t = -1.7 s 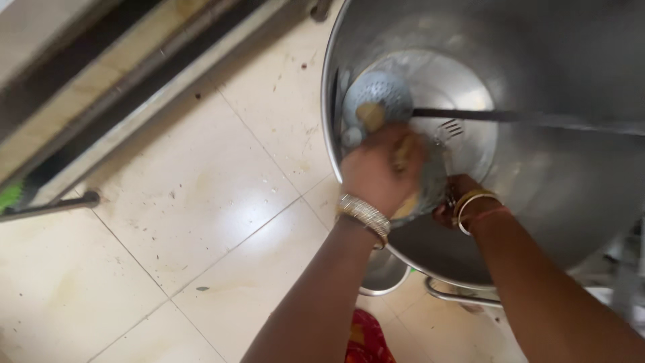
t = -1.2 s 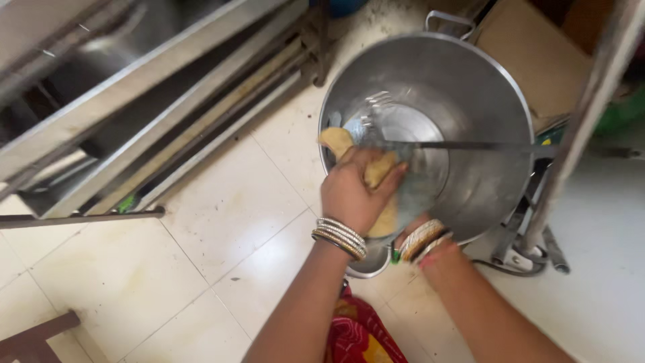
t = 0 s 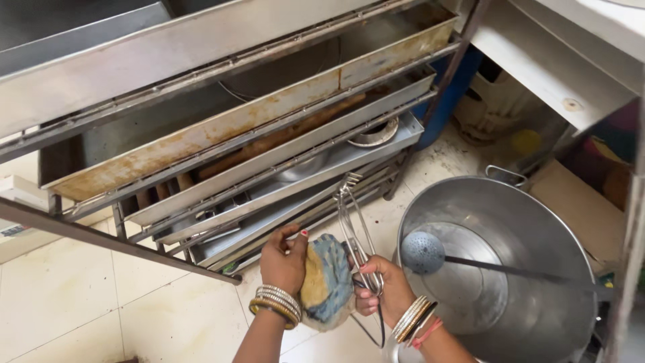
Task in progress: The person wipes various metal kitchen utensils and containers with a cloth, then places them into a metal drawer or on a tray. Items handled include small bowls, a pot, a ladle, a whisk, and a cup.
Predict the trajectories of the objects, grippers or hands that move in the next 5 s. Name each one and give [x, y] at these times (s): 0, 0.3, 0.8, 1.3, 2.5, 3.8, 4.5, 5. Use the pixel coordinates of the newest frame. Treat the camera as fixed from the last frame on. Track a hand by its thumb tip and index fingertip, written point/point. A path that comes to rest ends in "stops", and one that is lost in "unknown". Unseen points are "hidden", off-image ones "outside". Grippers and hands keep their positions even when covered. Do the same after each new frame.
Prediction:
yellow and blue striped cloth: [322, 280] [310, 230] [316, 231] [320, 250] [332, 253] [325, 258] [291, 286] [324, 231]
steel wire tongs: [357, 232] [365, 193] [360, 180] [332, 181] [355, 161] stops
black rubber gasket ring: [369, 313] [356, 257] [336, 230] [329, 240] [355, 239] [365, 225] [356, 258] [345, 210]
long metal drawer tray: [292, 187] [299, 174] [295, 188] [291, 199] stops
left hand: [304, 236]/[298, 229] [295, 199]/[294, 183] [297, 202]/[298, 198] [302, 221]/[302, 217] [331, 214]/[333, 198] [345, 241]/[330, 236] [309, 274]/[296, 264] [333, 224]/[326, 209]
right hand: [365, 266]/[353, 269] [368, 221]/[350, 227] [353, 199]/[335, 203] [322, 198]/[310, 208] [329, 195]/[342, 219] [356, 236]/[352, 225] [403, 218]/[394, 225] [346, 219]/[339, 205]

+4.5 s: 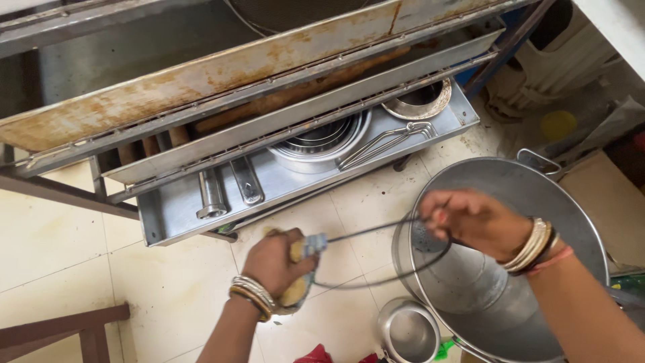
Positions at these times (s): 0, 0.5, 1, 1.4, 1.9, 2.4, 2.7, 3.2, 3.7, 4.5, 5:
yellow and blue striped cloth: [297, 270] [345, 216] [283, 228] [348, 247] [368, 234] [387, 208] [374, 187] [384, 187] [385, 205] [358, 185] [374, 218]
black rubber gasket ring: [378, 252] [372, 194] [432, 165] [397, 113] [415, 160] [412, 137] [394, 120] [387, 121] [396, 130] stops
left hand: [319, 260]/[304, 245] [358, 210]/[350, 190] [282, 196]/[276, 196] [352, 219]/[323, 169] [371, 228]/[363, 165] [395, 195]/[394, 142] [374, 161]/[356, 131] [384, 157]/[352, 128] [388, 184]/[355, 131] [348, 152]/[348, 152] [365, 182]/[367, 183]
right hand: [446, 216]/[430, 221] [371, 204]/[364, 187] [477, 143]/[463, 130] [455, 128]/[448, 115] [470, 169]/[466, 165] [464, 136]/[459, 128] [449, 129]/[443, 127] [425, 127]/[441, 116] [409, 145]/[441, 118] [416, 155]/[418, 129] [395, 185]/[374, 185]

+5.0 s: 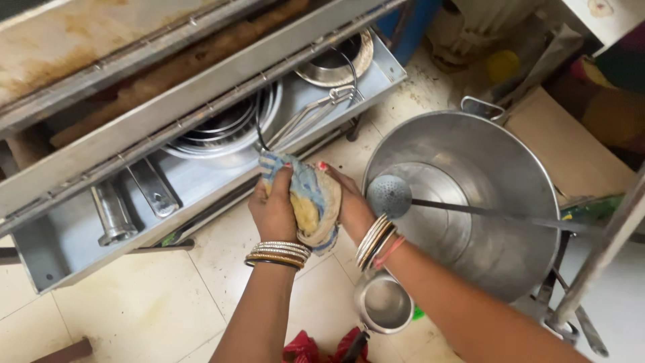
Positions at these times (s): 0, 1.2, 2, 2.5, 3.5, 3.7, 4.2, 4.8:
yellow and blue striped cloth: [307, 204] [364, 350] [506, 327] [499, 325] [440, 316] [403, 322] [348, 318] [353, 339]
small pressure cooker with black handle: [385, 302] [385, 302] [385, 302] [385, 302] [385, 302] [389, 299] [398, 293] [379, 319]
left hand: [286, 167]/[290, 168] [392, 354]/[340, 313] [509, 319]/[489, 289] [506, 317]/[489, 291] [438, 303]/[417, 279] [400, 309]/[384, 287] [343, 308]/[334, 295] [352, 334]/[338, 308]
right hand: [324, 164]/[304, 168] [395, 303]/[374, 303] [515, 330]/[519, 336] [485, 316]/[471, 297] [433, 295]/[424, 288] [406, 301]/[397, 300] [368, 331]/[365, 339] [379, 355]/outside

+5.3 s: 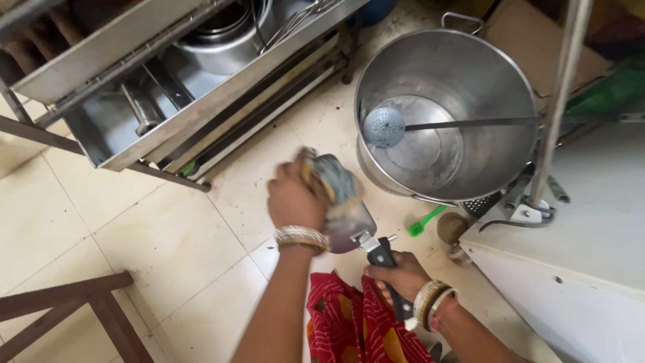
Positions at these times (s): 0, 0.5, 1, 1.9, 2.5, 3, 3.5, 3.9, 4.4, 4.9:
yellow and blue striped cloth: [331, 184] [415, 224] [395, 290] outside outside outside outside outside outside outside
small pressure cooker with black handle: [345, 220] [406, 265] [492, 307] outside outside outside outside outside stops
left hand: [314, 180]/[299, 154] [419, 220]/[405, 197] [417, 257]/[424, 268] outside outside outside outside outside outside outside
right hand: [368, 272]/[373, 274] [426, 345]/[433, 347] outside outside outside outside outside outside outside outside

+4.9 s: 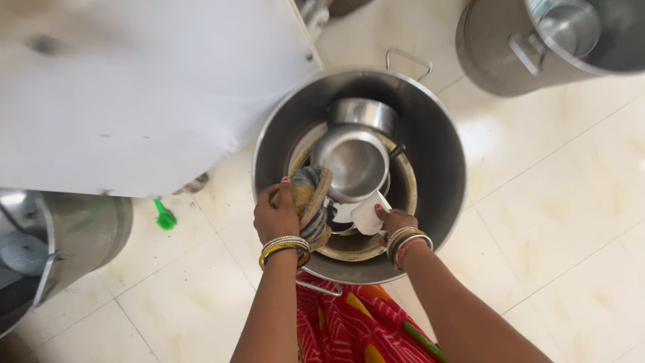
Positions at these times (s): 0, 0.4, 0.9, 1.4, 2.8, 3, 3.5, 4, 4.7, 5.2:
yellow and blue striped cloth: [307, 205] [326, 200] [198, 250] outside hidden hidden hidden hidden hidden hidden
white cup with handle: [369, 214] [359, 226] outside hidden hidden hidden hidden hidden hidden hidden
left hand: [290, 179]/[284, 185] [331, 200]/[307, 192] [155, 245]/[141, 234] unknown
right hand: [377, 204]/[378, 214] [358, 202]/[346, 207] [253, 269]/[262, 250] outside unknown

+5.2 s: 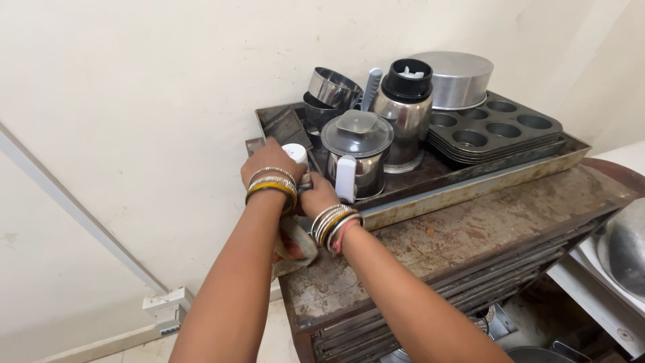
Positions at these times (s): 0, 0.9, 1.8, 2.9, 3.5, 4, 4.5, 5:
yellow and blue striped cloth: [292, 242] [442, 296] outside hidden outside outside outside outside
white cup with handle: [294, 156] [308, 194] hidden hidden hidden hidden hidden hidden
left hand: [303, 166]/[274, 152] [454, 283]/[416, 272] outside unknown
right hand: [299, 189]/[295, 177] [449, 307]/[448, 290] outside unknown

